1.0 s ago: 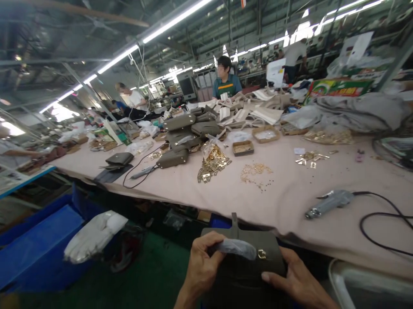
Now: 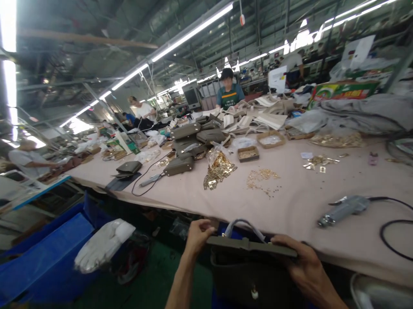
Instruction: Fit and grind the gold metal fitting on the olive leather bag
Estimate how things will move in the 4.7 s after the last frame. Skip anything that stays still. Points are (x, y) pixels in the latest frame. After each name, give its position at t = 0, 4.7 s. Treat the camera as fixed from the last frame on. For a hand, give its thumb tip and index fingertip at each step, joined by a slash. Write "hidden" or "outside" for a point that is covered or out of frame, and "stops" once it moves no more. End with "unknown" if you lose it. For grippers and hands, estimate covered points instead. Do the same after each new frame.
olive leather handbag: (252, 275) (255, 250)
left hand: (219, 231)/(213, 225) (264, 245)/(263, 254)
right hand: (276, 252)/(273, 243) (295, 187)/(294, 185)

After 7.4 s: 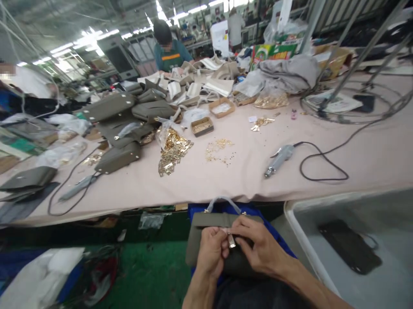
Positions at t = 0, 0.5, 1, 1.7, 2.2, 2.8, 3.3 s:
gold metal fitting: (231, 239) (229, 222) (230, 211) (231, 209) (229, 214) (228, 216) (228, 218)
left hand: (232, 228)/(231, 241) (229, 222)/(232, 233) (228, 216)/(231, 212) (229, 210)/(234, 217) (229, 220)/(231, 212) (228, 216)/(229, 215) (229, 219)/(227, 217)
right hand: (239, 237)/(227, 234) (234, 220)/(232, 231) (230, 213)/(234, 223) (231, 209)/(239, 221) (230, 206)/(237, 219) (228, 207)/(235, 220) (228, 210)/(235, 220)

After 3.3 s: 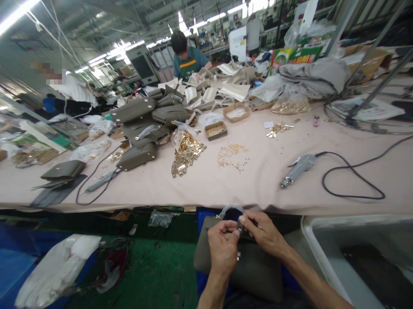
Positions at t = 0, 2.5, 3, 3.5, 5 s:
olive leather handbag: (239, 259) hidden hidden (218, 237) (219, 264)
gold metal fitting: (239, 227) hidden hidden (226, 217) (218, 221)

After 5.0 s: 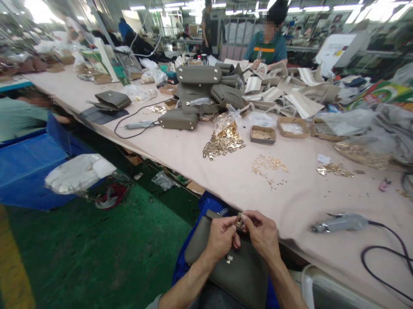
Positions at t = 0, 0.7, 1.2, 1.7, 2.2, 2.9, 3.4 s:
right hand: (243, 215)/(242, 216) (242, 216)/(240, 216) (241, 222)/(236, 222) (243, 222)/(235, 217) (242, 225)/(235, 217) (244, 220)/(239, 220) (243, 221)/(238, 220)

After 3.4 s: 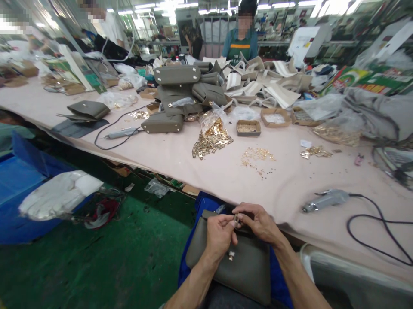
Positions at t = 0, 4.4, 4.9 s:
grey corded electric hand tool: (326, 201) (291, 142) (290, 143)
right hand: (237, 216)/(233, 215) (281, 144)/(282, 146) (281, 144)/(283, 146)

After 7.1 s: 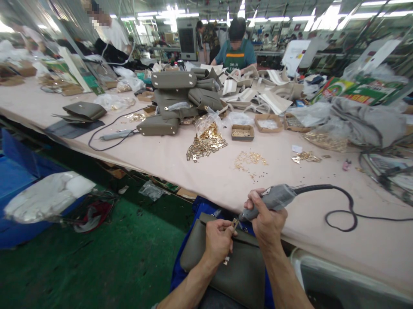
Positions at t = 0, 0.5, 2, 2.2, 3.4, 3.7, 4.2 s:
olive leather handbag: (223, 260) (223, 262) (225, 237) (225, 233) (224, 231) (224, 232) (224, 249)
gold metal fitting: (235, 223) (232, 227) (237, 215) stops
grey corded electric hand tool: (268, 203) (255, 212) (282, 170) (269, 170) (269, 171) (269, 171) (292, 185)
left hand: (236, 226)/(236, 227) (235, 226)/(236, 232) (235, 219)/(239, 219) (236, 218)/(238, 222) (235, 218)/(237, 222) (235, 218)/(237, 223) (235, 220)/(238, 211)
right hand: (253, 193)/(258, 192) (234, 211)/(239, 207) (280, 161)/(286, 162) (269, 162)/(275, 165) (268, 164)/(274, 165) (269, 164)/(274, 165) (294, 176)/(295, 173)

